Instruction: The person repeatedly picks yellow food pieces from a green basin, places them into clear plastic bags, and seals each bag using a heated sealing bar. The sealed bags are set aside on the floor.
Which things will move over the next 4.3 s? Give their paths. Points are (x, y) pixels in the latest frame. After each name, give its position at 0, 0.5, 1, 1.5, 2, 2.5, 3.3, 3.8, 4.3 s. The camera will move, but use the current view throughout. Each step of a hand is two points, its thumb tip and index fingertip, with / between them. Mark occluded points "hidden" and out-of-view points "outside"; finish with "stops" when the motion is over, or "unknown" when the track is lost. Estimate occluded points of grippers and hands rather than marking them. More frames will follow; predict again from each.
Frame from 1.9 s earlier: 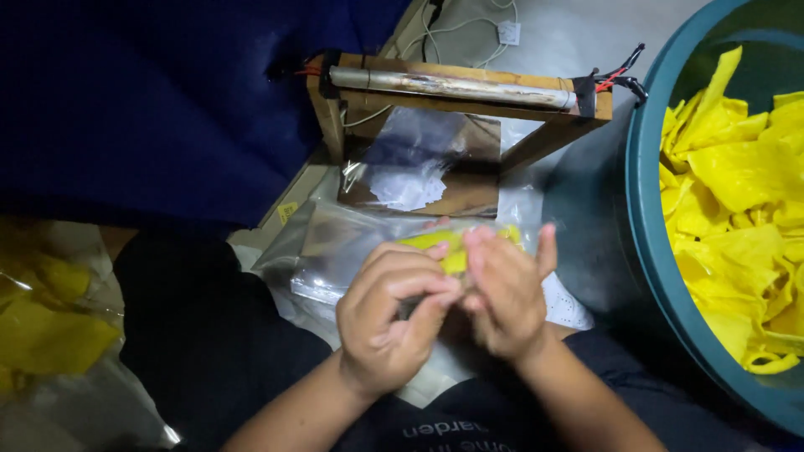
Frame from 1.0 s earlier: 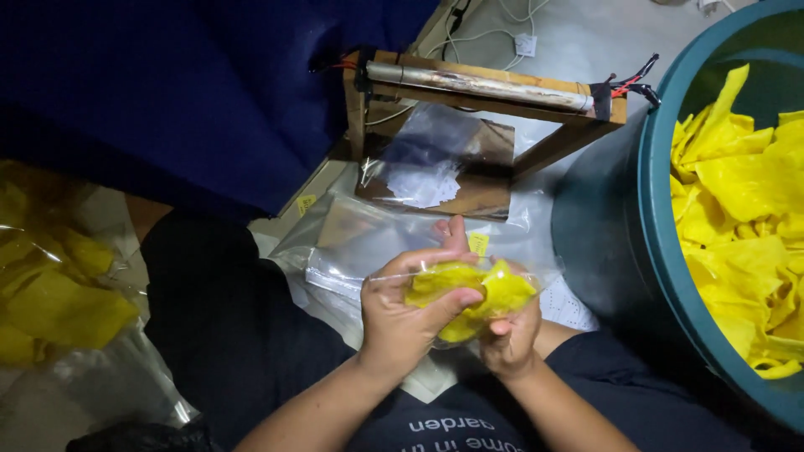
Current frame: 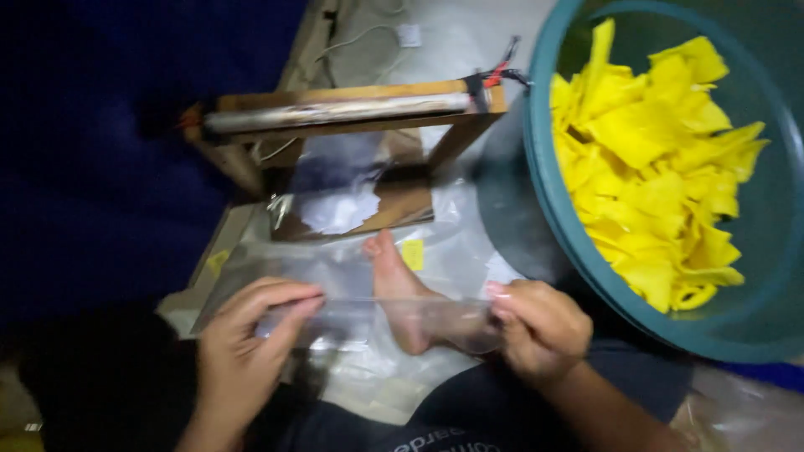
clear plastic bag: (402, 321) (539, 348) (537, 330) (532, 279) (522, 230) (552, 288) (493, 287) (467, 274) (512, 261)
squarish yellow food piece: (634, 132) (634, 132) (632, 126) (628, 134) (677, 204) (544, 283) (481, 304) (462, 296) (488, 275)
broad yellow food piece: hidden hidden hidden hidden hidden hidden hidden (581, 135) (629, 121)
small yellow food fragment: hidden hidden hidden hidden hidden hidden hidden (579, 103) (780, 41)
left hand: (321, 304)/(323, 296) (546, 359)/(534, 349) (489, 289)/(500, 260) (526, 284)/(543, 275) (558, 231)/(550, 226) (564, 279)/(554, 228) (494, 325)/(484, 277) (463, 317)/(465, 279) (488, 305)/(490, 250)
right hand: (480, 302)/(475, 286) (560, 357)/(554, 354) (602, 165)/(679, 82) (618, 152)/(643, 119) (701, 229)/(755, 151) (553, 338)/(572, 309) (549, 184)/(558, 133) (570, 125)/(566, 122) (733, 104)/(716, 71)

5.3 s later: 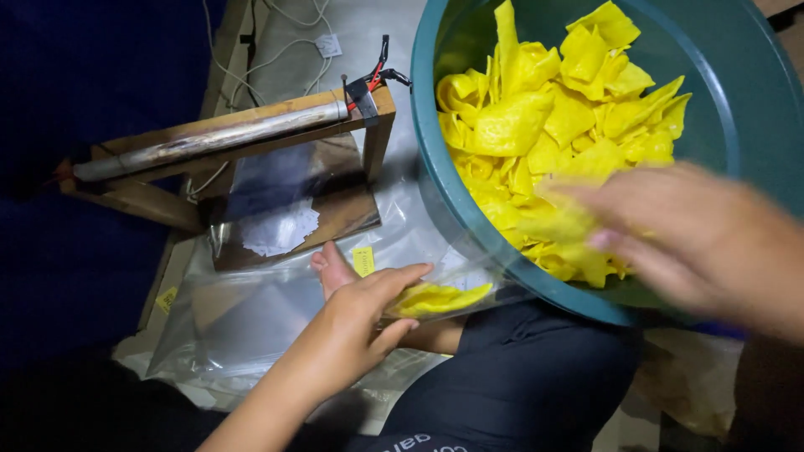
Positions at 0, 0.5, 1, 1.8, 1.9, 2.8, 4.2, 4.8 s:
clear plastic bag: (452, 296) (473, 328) (465, 354) (433, 301) (435, 303) (377, 321) (265, 256) (289, 207)
squarish yellow food piece: (437, 299) (452, 333) (415, 355) (420, 346) (421, 348) (344, 350) (260, 262) (285, 248)
small yellow food fragment: (562, 220) (496, 315) (480, 352) (425, 294) (428, 294) hidden hidden hidden
small yellow food piece: hidden hidden (640, 246) (641, 248) (646, 221) (319, 322) (200, 264) (256, 200)
left hand: (412, 325)/(431, 270) (416, 354)/(447, 294) (411, 376)/(433, 322) (423, 363)/(419, 298) (427, 356)/(414, 314) (361, 383)/(363, 298) (207, 277)/(203, 260) (210, 167)/(220, 166)
right hand: (593, 246)/(552, 187) (539, 324)/(521, 327) (518, 386)/(490, 346) (645, 249)/(653, 228) (648, 225)/(661, 202) (406, 327)/(394, 282) (340, 233)/(329, 231) (335, 129)/(341, 134)

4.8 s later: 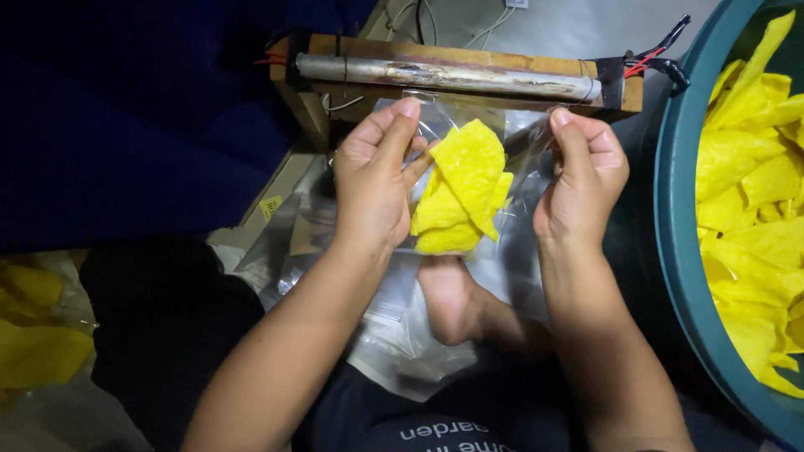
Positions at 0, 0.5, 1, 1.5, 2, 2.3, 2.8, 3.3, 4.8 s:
clear plastic bag: (467, 178) (471, 177) (470, 176) (400, 329) hidden hidden hidden hidden hidden
clear plastic bag: hidden hidden hidden hidden (366, 256) (405, 275) (533, 351) (539, 355) (591, 381)
squarish yellow food piece: (445, 220) (445, 218) (444, 217) (386, 339) hidden hidden hidden hidden hidden
broad yellow food piece: (732, 161) (732, 161) (732, 161) (732, 161) (732, 161) (732, 161) (732, 161) (702, 166) (567, 371)
small yellow food piece: (472, 169) (472, 165) (472, 164) (389, 352) hidden hidden hidden hidden hidden
left hand: (413, 107)/(416, 108) (412, 103)/(411, 105) (411, 104)/(409, 103) (322, 337)/(328, 327) (242, 296)/(270, 279) (364, 298)/(370, 286) (554, 421)/(531, 403) (524, 327)/(535, 290) (614, 423)/(611, 296)
right hand: (556, 111)/(560, 118) (554, 107)/(560, 111) (558, 111)/(562, 115) (520, 340)/(508, 336) (414, 240)/(429, 248) (489, 328)/(470, 298) (533, 411)/(552, 400) (713, 163)/(746, 117) (607, 432)/(603, 414)

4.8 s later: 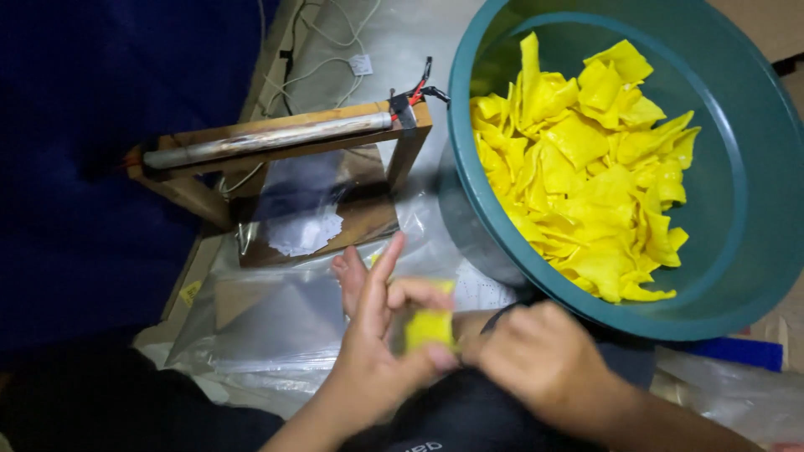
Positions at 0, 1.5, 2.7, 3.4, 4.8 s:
clear plastic bag: (437, 324) (472, 319) (402, 350) (445, 435) (431, 407)
broad yellow food piece: (430, 326) (438, 339) (371, 385) hidden hidden
curved bumpy yellow food piece: hidden (532, 252) (411, 334) (439, 436) (430, 404)
left hand: (451, 347)/(423, 251) (457, 366)/(457, 296) (409, 399)/(370, 307) outside/(449, 397) outside/(397, 430)
right hand: (469, 363)/(465, 351) (591, 210)/(579, 185) (451, 368)/(434, 303) (509, 433)/(502, 438) (494, 425)/(498, 408)

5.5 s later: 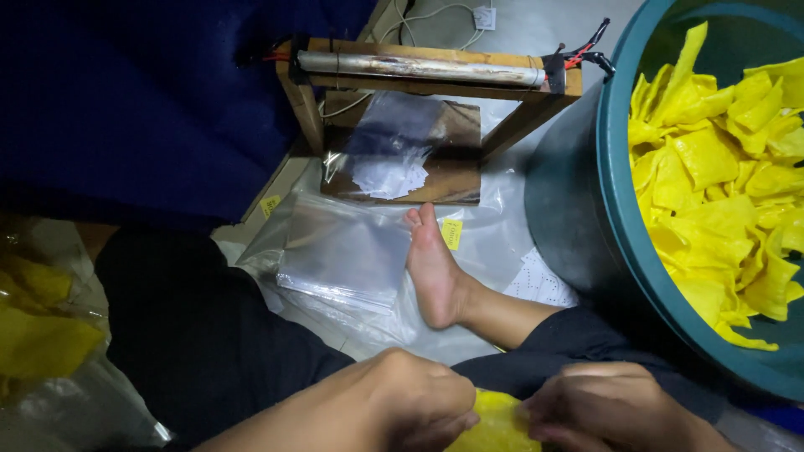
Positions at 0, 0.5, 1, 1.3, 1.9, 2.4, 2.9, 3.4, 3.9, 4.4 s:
clear plastic bag: (496, 421) (458, 249) (452, 240) (439, 214) (449, 154) (453, 150) (454, 149) (452, 144) (55, 356) hidden
clear plastic bag: hidden hidden hidden hidden hidden hidden hidden hidden (347, 241) (389, 237)
curved bumpy yellow food piece: (494, 421) (455, 250) (453, 240) (442, 213) (455, 136) (457, 133) (456, 131) (457, 135) (49, 362) hidden
left hand: outside/(404, 434) (386, 268)/(400, 248) (390, 227)/(361, 212) (388, 217)/(384, 201) (397, 104)/(397, 101) (396, 91)/(395, 96) (395, 87)/(394, 92) (418, 154)/(416, 162) (172, 267)/(199, 256) (358, 266)/(362, 246)
right hand: (537, 432)/(534, 423) (531, 267)/(527, 251) (536, 213)/(546, 211) (508, 207)/(499, 190) (520, 99)/(523, 110) (512, 85)/(516, 91) (515, 86)/(519, 91) (574, 154)/(570, 146) (417, 226)/(421, 212) (443, 282)/(431, 252)

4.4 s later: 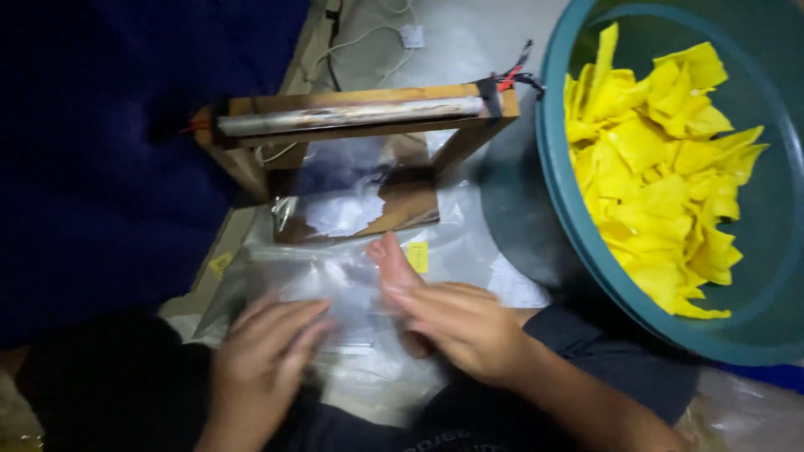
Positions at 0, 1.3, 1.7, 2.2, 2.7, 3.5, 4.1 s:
clear plastic bag: (352, 295) (472, 286) (503, 242) (523, 292) (550, 376) (520, 302) (516, 404)
large flat yellow food piece: hidden (675, 122) (627, 288) (500, 281) (531, 377) (492, 302) (497, 427)
long flat yellow food piece: hidden hidden hidden hidden hidden (615, 233) (518, 374)
left hand: (324, 330)/(324, 309) (461, 306)/(477, 302) (526, 246)/(539, 232) (571, 321)/(594, 284) (521, 397)/(530, 374) (495, 328)/(493, 292) outside/(494, 391)
right hand: (416, 330)/(398, 301) (701, 127)/(709, 119) (669, 316)/(705, 331) (554, 382)/(568, 334) (658, 288)/(589, 254) (676, 231)/(730, 210) (598, 401)/(562, 354)

